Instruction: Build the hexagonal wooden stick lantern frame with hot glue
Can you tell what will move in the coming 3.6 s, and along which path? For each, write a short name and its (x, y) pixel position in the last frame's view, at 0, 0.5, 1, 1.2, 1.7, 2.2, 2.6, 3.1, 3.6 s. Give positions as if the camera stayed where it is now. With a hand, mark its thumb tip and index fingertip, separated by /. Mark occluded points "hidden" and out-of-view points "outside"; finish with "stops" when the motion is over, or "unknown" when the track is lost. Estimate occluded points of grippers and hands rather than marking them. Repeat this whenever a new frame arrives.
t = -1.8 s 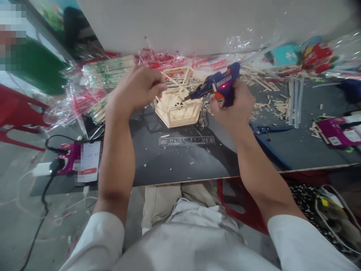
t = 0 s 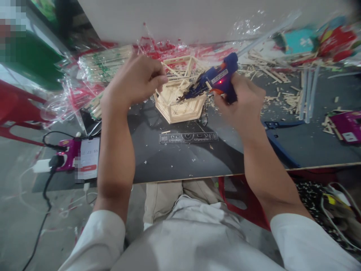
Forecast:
blue hot glue gun: (217, 78) (221, 76) (245, 68) (243, 69) (243, 69) (247, 67) (249, 67) (265, 64) (247, 93)
left hand: (166, 78)/(162, 92) (164, 77)/(161, 91) (163, 81)/(161, 91) (163, 80)/(161, 91) (163, 80)/(161, 91) (166, 79)/(162, 90) (167, 78)/(162, 90) (162, 72)/(164, 78) (180, 82)/(177, 91)
right hand: (215, 95)/(218, 80) (218, 92)/(225, 81) (235, 88)/(247, 84) (235, 89)/(243, 83) (235, 87)/(245, 83) (241, 85)/(247, 81) (243, 88)/(250, 81) (254, 86)/(263, 83) (237, 63)/(240, 63)

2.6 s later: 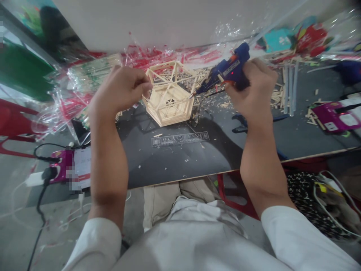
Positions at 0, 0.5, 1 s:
blue hot glue gun: (229, 69) (245, 66) (228, 94)
left hand: (152, 85)/(148, 97) (146, 80)/(150, 85) (162, 88)/(162, 97)
right hand: (226, 89)/(231, 82) (237, 86)/(245, 83) (215, 68)/(219, 67)

